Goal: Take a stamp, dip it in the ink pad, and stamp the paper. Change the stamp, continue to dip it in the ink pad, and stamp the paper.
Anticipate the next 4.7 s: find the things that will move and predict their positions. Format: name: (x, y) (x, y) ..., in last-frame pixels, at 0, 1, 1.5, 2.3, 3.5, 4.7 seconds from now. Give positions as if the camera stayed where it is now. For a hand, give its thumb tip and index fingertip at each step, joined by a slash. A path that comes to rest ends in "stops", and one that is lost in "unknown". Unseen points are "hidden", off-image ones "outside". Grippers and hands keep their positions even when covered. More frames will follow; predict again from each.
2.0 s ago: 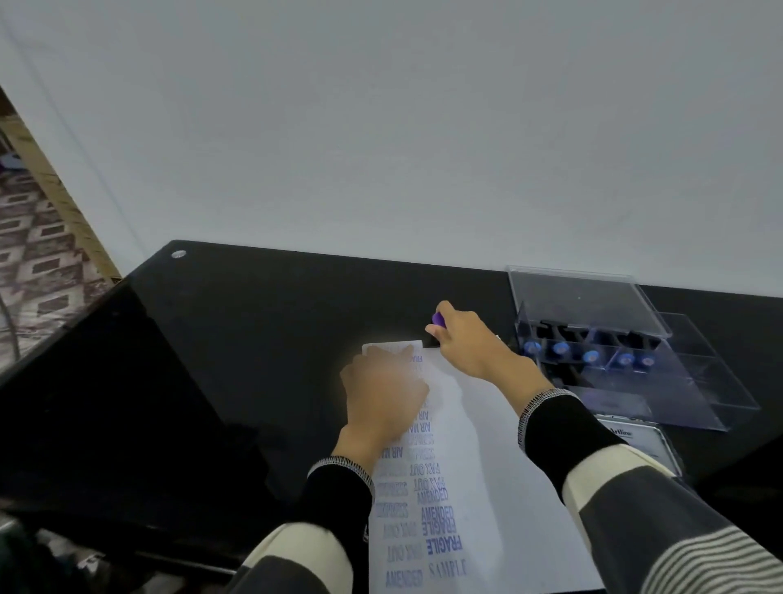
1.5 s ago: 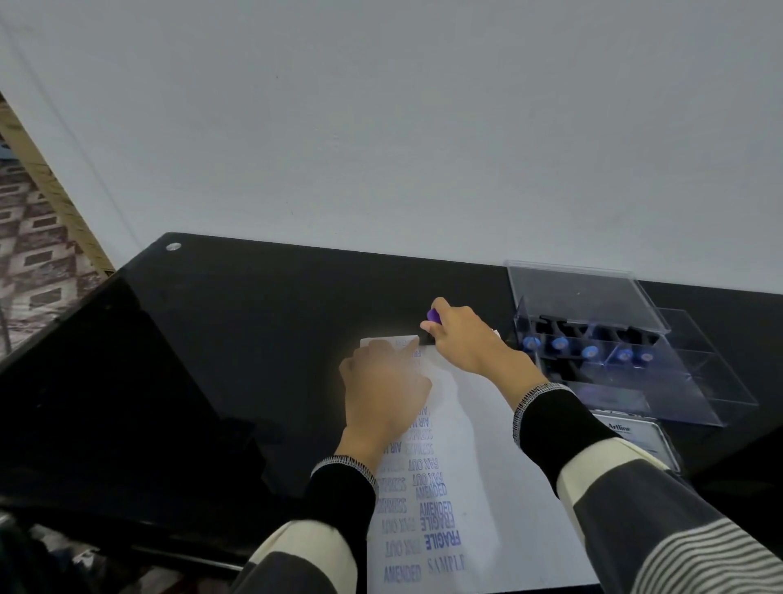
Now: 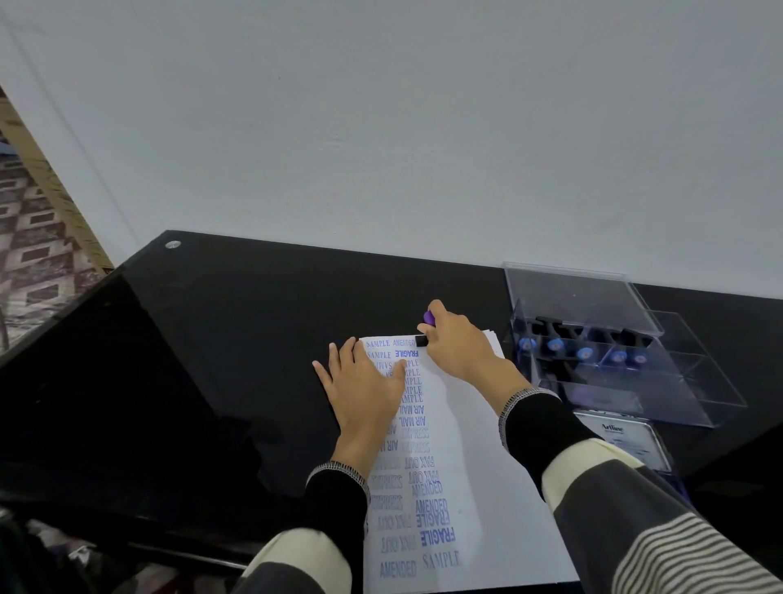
purple-handled rubber stamp: (428, 328) (425, 325) (428, 327) (472, 322) (685, 418) (592, 358)
left hand: (400, 356)/(353, 335) (399, 357)/(353, 335) (399, 356)/(353, 335) (402, 357)/(355, 335) (502, 427)/(503, 410) (504, 425)/(505, 409)
right hand: (425, 332)/(429, 321) (426, 330)/(424, 316) (425, 339)/(426, 321) (479, 313)/(472, 321) (672, 428)/(699, 432) (619, 355)/(586, 359)

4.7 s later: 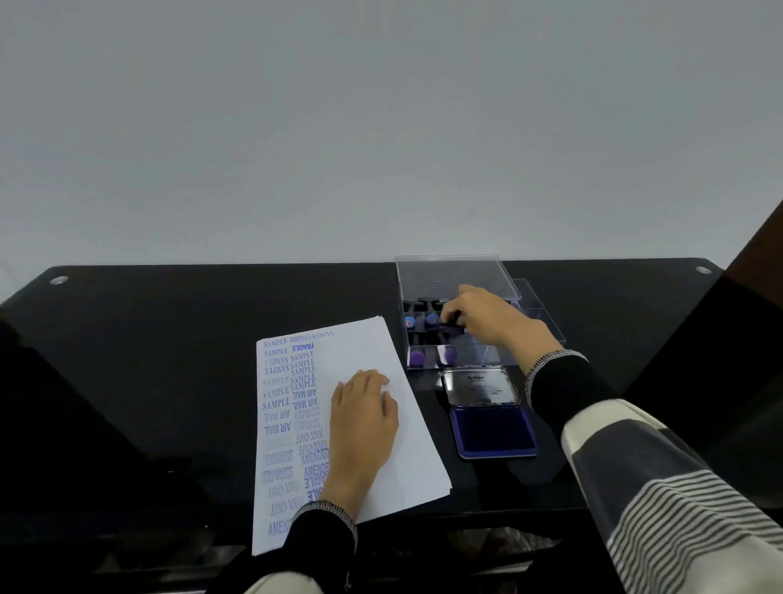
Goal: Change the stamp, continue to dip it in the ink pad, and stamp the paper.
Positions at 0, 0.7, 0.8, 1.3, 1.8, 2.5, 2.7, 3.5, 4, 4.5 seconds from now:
purple-handled rubber stamp: (453, 323) (467, 332) (467, 333) (457, 320) (451, 294) (526, 385) (517, 386) (502, 397) (496, 402) (501, 398)
left hand: (384, 390)/(386, 378) (384, 390)/(386, 377) (384, 390)/(387, 376) (383, 390)/(386, 377) (385, 389)/(387, 377) (483, 435)/(464, 390) (482, 461)/(459, 389) (331, 375)/(347, 363) (261, 386)/(254, 368) (275, 381)/(247, 366)
right hand: (471, 317)/(449, 325) (475, 335)/(451, 339) (475, 337)/(453, 342) (453, 327)/(454, 327) (441, 300)/(451, 316) (509, 391)/(526, 400) (506, 393)/(524, 399) (499, 389)/(504, 394) (502, 391)/(502, 391) (492, 389)/(503, 393)

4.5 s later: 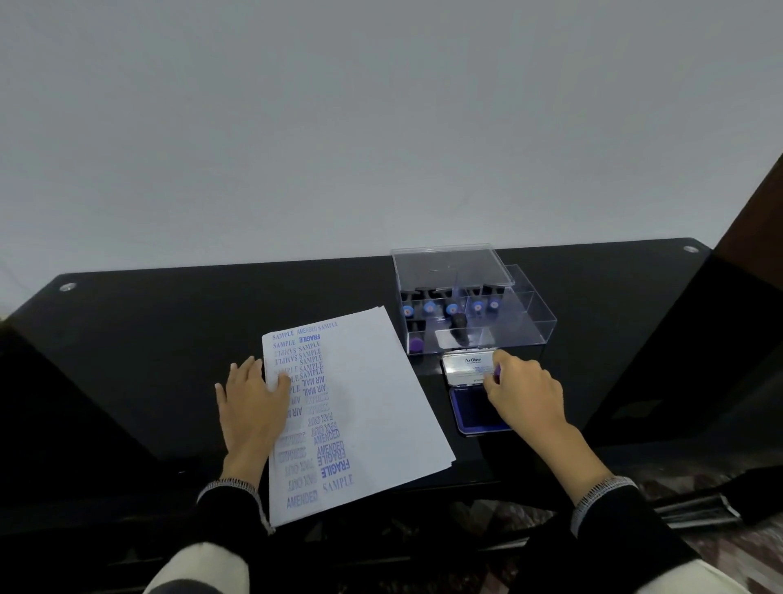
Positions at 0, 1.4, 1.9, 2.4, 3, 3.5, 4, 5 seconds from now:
purple-handled rubber stamp: (497, 376) (493, 385) (485, 371) (492, 380) (477, 371) (344, 316) (332, 317) (327, 320)
left hand: (282, 371)/(254, 359) (288, 372)/(259, 359) (289, 372)/(259, 358) (289, 373)/(259, 359) (288, 371)/(271, 359) (282, 371)/(263, 345) stops
right hand: (487, 368)/(498, 371) (480, 383)/(488, 380) (471, 370)/(480, 373) (478, 380)/(487, 375) (458, 368)/(465, 375) (335, 310)/(343, 318) (323, 311)/(331, 317) (315, 316)/(326, 316)

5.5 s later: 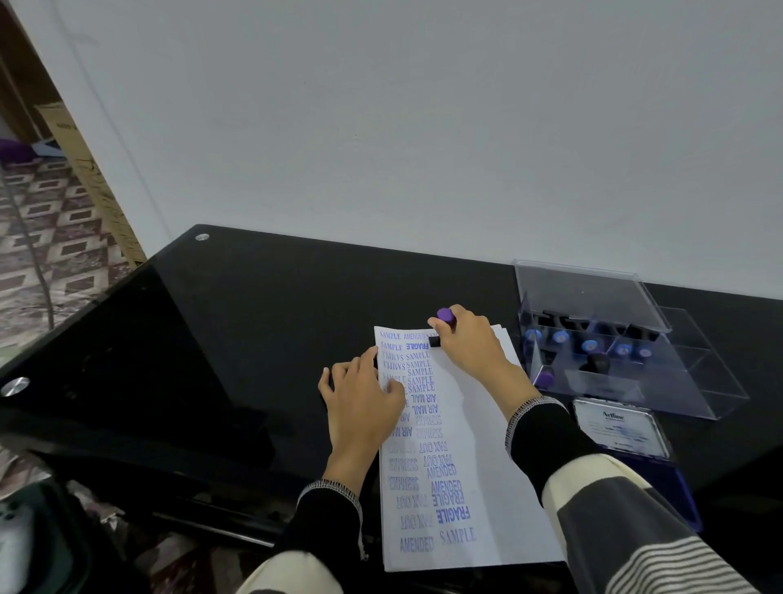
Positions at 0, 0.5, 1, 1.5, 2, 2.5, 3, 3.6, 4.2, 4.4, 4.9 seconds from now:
purple-handled rubber stamp: (444, 325) (478, 321) (494, 329) (553, 374) (713, 473) (671, 479) (662, 473) (665, 475) (632, 468) (626, 460) (619, 462)
left hand: (392, 375)/(378, 343) (392, 375)/(380, 345) (393, 375)/(380, 345) (395, 383)/(382, 350) (579, 452)/(573, 424) (605, 505)/(592, 440) (604, 505)/(589, 438) (573, 457)/(582, 428) (413, 377)/(424, 359) (388, 377)/(397, 358) (377, 381)/(381, 365)
right hand: (433, 318)/(443, 320) (473, 310)/(470, 324) (502, 315)/(490, 327) (555, 360)/(548, 377) (699, 459)/(692, 485) (647, 465)/(670, 487) (639, 466)/(658, 482) (646, 471)/(654, 481) (613, 451)/(634, 473) (609, 446)/(633, 469) (605, 453)/(624, 468)

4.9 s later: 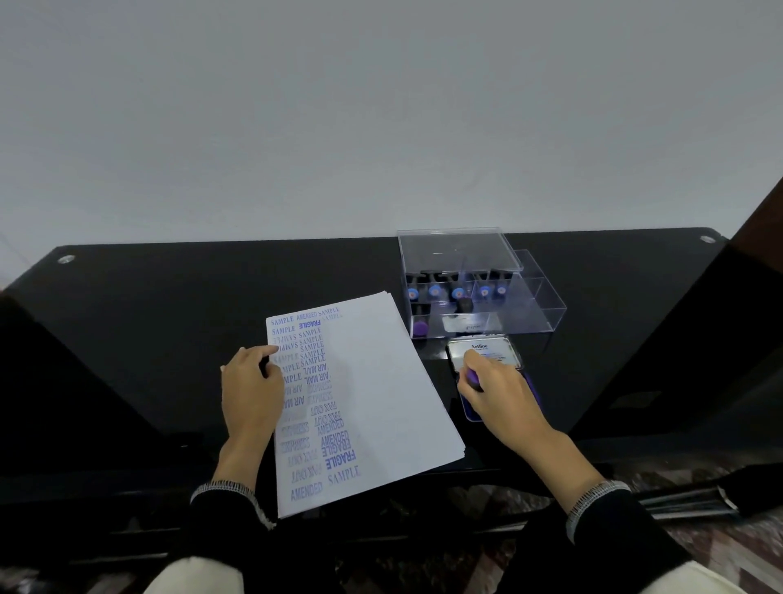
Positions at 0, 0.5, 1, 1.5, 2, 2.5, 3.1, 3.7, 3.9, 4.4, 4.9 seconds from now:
purple-handled rubber stamp: (472, 378) (482, 376) (462, 379) (364, 327) (336, 301) (333, 307) stops
left hand: (268, 363)/(272, 347) (273, 360)/(279, 349) (274, 361)/(278, 349) (297, 358)/(286, 343) (298, 356)/(284, 335) stops
right hand: (463, 375)/(474, 382) (469, 375)/(481, 382) (458, 371)/(466, 377) (359, 327)/(369, 328) (326, 299)/(339, 302) (323, 306)/(332, 301) stops

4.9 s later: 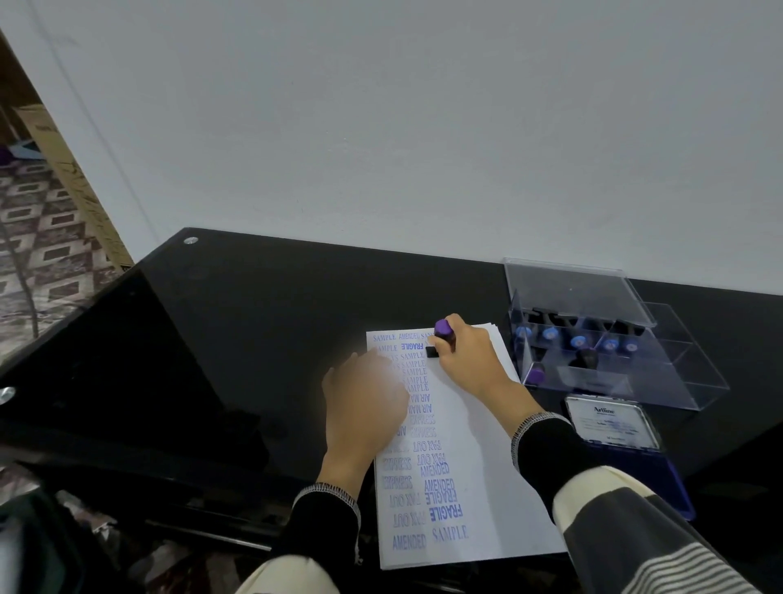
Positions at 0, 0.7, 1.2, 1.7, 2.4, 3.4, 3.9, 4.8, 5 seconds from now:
purple-handled rubber stamp: (442, 336) (441, 336) (441, 338) (440, 333) (440, 334) (481, 339) (632, 362) (592, 335) (581, 339)
left hand: (401, 380)/(387, 353) (414, 376)/(350, 341) (422, 384)/(362, 341) (422, 385)/(361, 342) (423, 384)/(362, 342) (422, 385)/(375, 336) (472, 381)/(461, 355) (532, 399)/(534, 353) (530, 399)/(534, 353)
right hand: (433, 336)/(442, 334) (432, 336)/(441, 333) (431, 341)/(440, 333) (432, 335)/(438, 326) (432, 336)/(439, 328) (472, 344)/(476, 331) (619, 365)/(626, 356) (570, 330)/(584, 335) (560, 334)/(571, 344)

